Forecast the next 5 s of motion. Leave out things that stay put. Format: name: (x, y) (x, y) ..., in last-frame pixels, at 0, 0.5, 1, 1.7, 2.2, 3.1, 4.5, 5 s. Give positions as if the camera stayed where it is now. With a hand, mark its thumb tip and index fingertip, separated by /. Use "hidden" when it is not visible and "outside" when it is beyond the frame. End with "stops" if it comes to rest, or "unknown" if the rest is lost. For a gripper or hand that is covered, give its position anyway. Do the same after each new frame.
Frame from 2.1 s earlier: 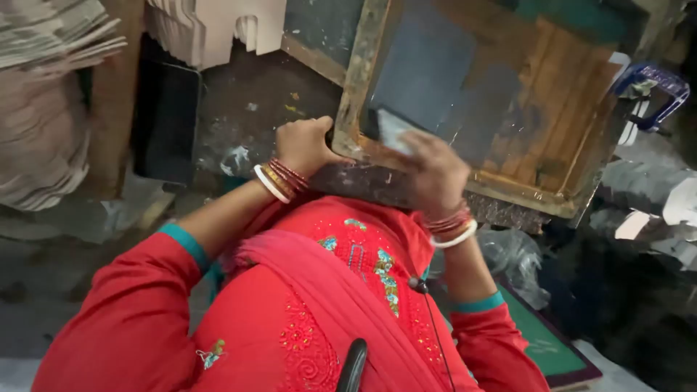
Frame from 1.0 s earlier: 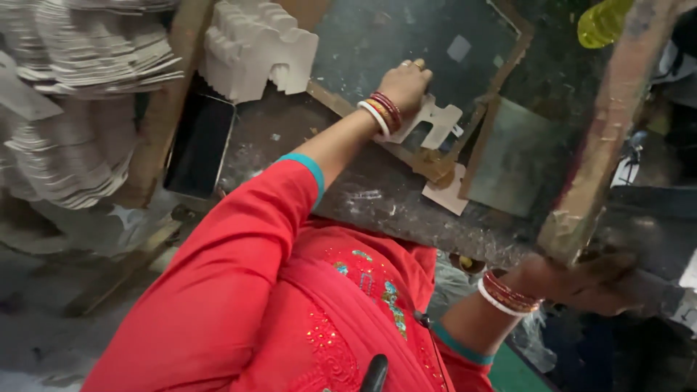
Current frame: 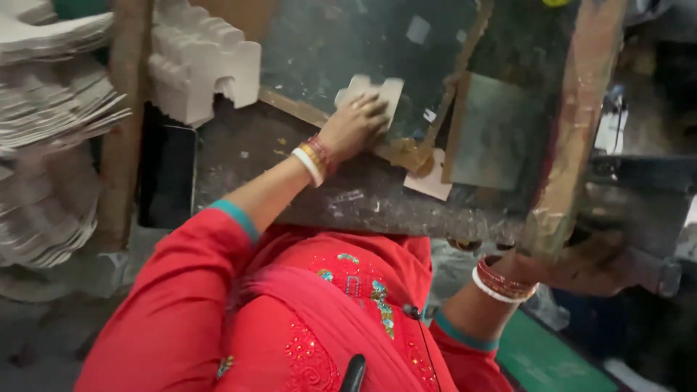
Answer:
wooden screen-printing frame: (583, 120) (579, 144) (553, 145) (459, 117) (468, 113) (521, 117) (581, 154) (587, 161)
small squeegee: (648, 270) (655, 282) (628, 248) (409, 169) (405, 90) (573, 234) (651, 289) (665, 297)
white die-cut card: (368, 103) (396, 112) (395, 116) hidden hidden (395, 110) hidden hidden
white die-cut card: (224, 72) (224, 72) (224, 72) (224, 72) (224, 72) (224, 72) (397, 102) (396, 110)
left hand: (382, 131)/(386, 120) (397, 141)/(414, 134) (392, 161)/(407, 164) (341, 195)/(313, 177) (342, 199)/(313, 179) (402, 157)/(414, 122) (408, 135)/(415, 129) (401, 143)/(415, 141)
right hand: (569, 209)/(626, 237) (582, 239)/(634, 248) (599, 215)/(624, 203) (424, 183)/(418, 167) (407, 106)/(395, 89) (527, 201)/(555, 190) (572, 235)/(622, 250) (575, 279)/(563, 267)

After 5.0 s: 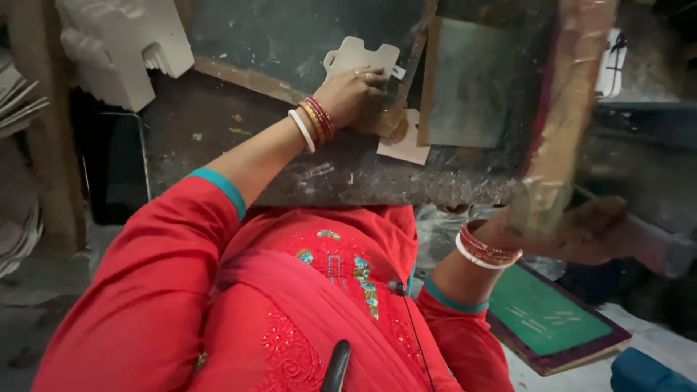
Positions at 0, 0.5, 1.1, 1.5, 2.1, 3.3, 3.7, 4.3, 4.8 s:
wooden screen-printing frame: (572, 103) (433, 60) (428, 64) (430, 66) (460, 49) (578, 27) (554, 59) (566, 94) (562, 79)
small squeegee: (656, 246) (378, 122) (357, 51) (351, 107) (489, 177) (632, 214) (636, 221) (645, 238) (646, 200)
white die-cut card: (362, 66) hidden hidden hidden (343, 74) hidden hidden hidden hidden
white die-cut card: (148, 40) (148, 40) (148, 40) (148, 40) (148, 40) (181, 22) (255, 67) (355, 67) (357, 63)
left hand: (371, 105)/(386, 101) (314, 156)/(293, 143) (305, 172)/(274, 151) (303, 174)/(273, 152) (350, 142)/(349, 122) (222, 34)/(209, 7) (274, 80)/(273, 72) (364, 99)/(378, 92) (369, 94)/(379, 94)
right hand: (561, 234)/(548, 223) (398, 145)/(394, 125) (370, 67)/(358, 50) (353, 125)/(337, 106) (484, 163)/(477, 133) (600, 197)/(640, 194) (602, 193)/(623, 194) (568, 196)/(612, 205) (607, 164)/(640, 148)

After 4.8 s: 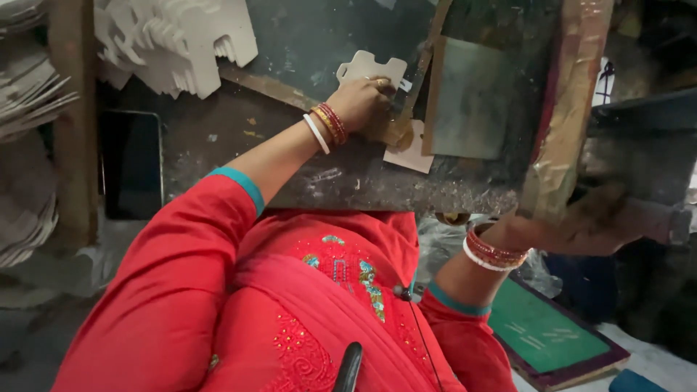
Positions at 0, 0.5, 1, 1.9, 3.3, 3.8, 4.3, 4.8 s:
wooden screen-printing frame: (572, 103) (437, 78) (437, 79) (442, 82) (539, 93) (563, 127) (503, 92) (437, 79)
small squeegee: (651, 221) (395, 124) (373, 110) (407, 128) (616, 247) (641, 262) (559, 192) (370, 42)
white die-cut card: (218, 35) (218, 35) (218, 35) (218, 35) (310, 86) (379, 82) (371, 82) hidden
left hand: (380, 108)/(389, 108) (319, 152)/(311, 146) (319, 175)/(288, 150) (326, 182)/(300, 159) (325, 106)/(330, 99) (384, 114)/(396, 111) (380, 143)/(387, 139) (311, 175)/(283, 151)
right hand: (614, 185)/(646, 172) (425, 144)/(426, 127) (385, 119)/(382, 104) (402, 159)/(401, 138) (550, 212)/(612, 217) (602, 208)/(630, 206) (533, 163)/(562, 154) (383, 63)/(371, 41)

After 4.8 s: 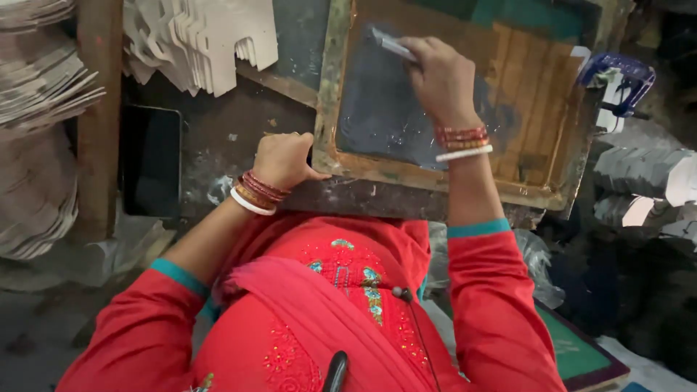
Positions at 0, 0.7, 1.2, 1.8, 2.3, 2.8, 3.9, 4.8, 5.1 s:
wooden screen-printing frame: (463, 87) (459, 84) (569, 81) (606, 65) (608, 99) (586, 130) (463, 84) (468, 81) (538, 91)
small squeegee: (397, 47) (402, 145) (628, 235) (658, 240) (663, 269) (657, 268) (390, 92) (407, 142) (587, 228)
white die-cut card: hidden hidden (393, 83) (401, 67) hidden hidden hidden hidden hidden
white die-cut card: (242, 35) (242, 35) (242, 35) (242, 35) (249, 53) (399, 72) hidden hidden (390, 88)
left hand: (327, 178)/(301, 152) (330, 182)/(301, 158) (380, 65)/(379, 62) (380, 31)/(376, 23) (282, 71)/(284, 62) (406, 110)/(418, 103) (331, 179)/(301, 159) (338, 183)/(314, 164) (383, 91)/(377, 71)
right hand: (409, 69)/(399, 46) (407, 168)/(408, 147) (600, 217)/(605, 192) (631, 213)/(626, 212) (613, 230)/(646, 240) (615, 241)/(652, 251) (404, 112)/(396, 90) (417, 174)/(413, 150) (569, 201)/(586, 183)

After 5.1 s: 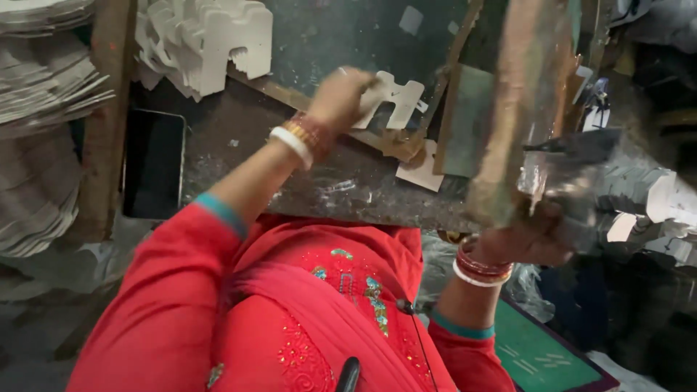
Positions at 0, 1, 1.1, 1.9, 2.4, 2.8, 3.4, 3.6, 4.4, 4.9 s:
wooden screen-printing frame: (528, 103) (596, 105) (583, 115) (562, 137) (449, 95) (451, 99) (440, 94) (448, 94) (445, 92) (550, 112)
small squeegee: (577, 231) (640, 270) (636, 277) (625, 261) (382, 119) (377, 96) (408, 124) (386, 58) (392, 151) (602, 246)
white die-cut card: (236, 44) (264, 63) (320, 87) (386, 98) hidden hidden hidden hidden hidden (381, 89)
left hand: (382, 102)/(378, 83) (292, 89)/(292, 84) (331, 113)/(338, 107) (389, 128)/(404, 124) (326, 181)/(302, 163) (324, 184)/(297, 163) (322, 179)/(295, 156) (322, 179)/(296, 156) (323, 185)/(311, 164) (375, 58)/(370, 50)
right hand: (560, 205)/(574, 189) (575, 264)/(630, 262) (558, 237)/(613, 248) (573, 236)/(567, 209) (402, 138)/(390, 120) (396, 108)/(376, 96) (421, 135)/(415, 123) (399, 74)/(395, 59) (398, 171)/(393, 155) (559, 209)/(601, 209)

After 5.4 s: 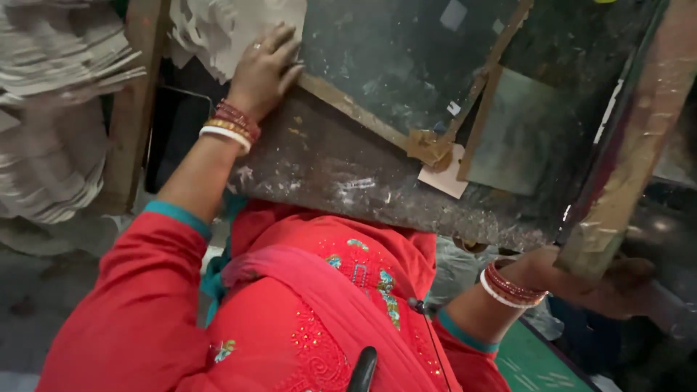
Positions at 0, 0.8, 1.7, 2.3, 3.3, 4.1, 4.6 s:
wooden screen-printing frame: (643, 131) (635, 185) (487, 103) (478, 107) (519, 105) (629, 118) (624, 139)
small squeegee: (667, 305) (676, 326) (463, 153) (422, 79) (526, 218) (655, 287) (650, 299)
white die-cut card: (268, 33) (425, 92) hidden hidden (414, 93) hidden hidden
white die-cut card: hidden (268, 26) (268, 26) (268, 26) (268, 26) (258, 10) (247, 11)
left hand: (303, 64)/(296, 37) (429, 123)/(441, 116) (358, 170)/(328, 149) (347, 182)/(322, 153) (403, 179)/(414, 141) (292, 46)/(277, 4) (270, 51)/(269, 43)
right hand: (591, 270)/(640, 279) (623, 270)/(656, 290) (471, 179)/(464, 164) (432, 93)/(426, 73) (497, 191)/(515, 177) (589, 242)/(637, 250) (585, 282)/(641, 284)

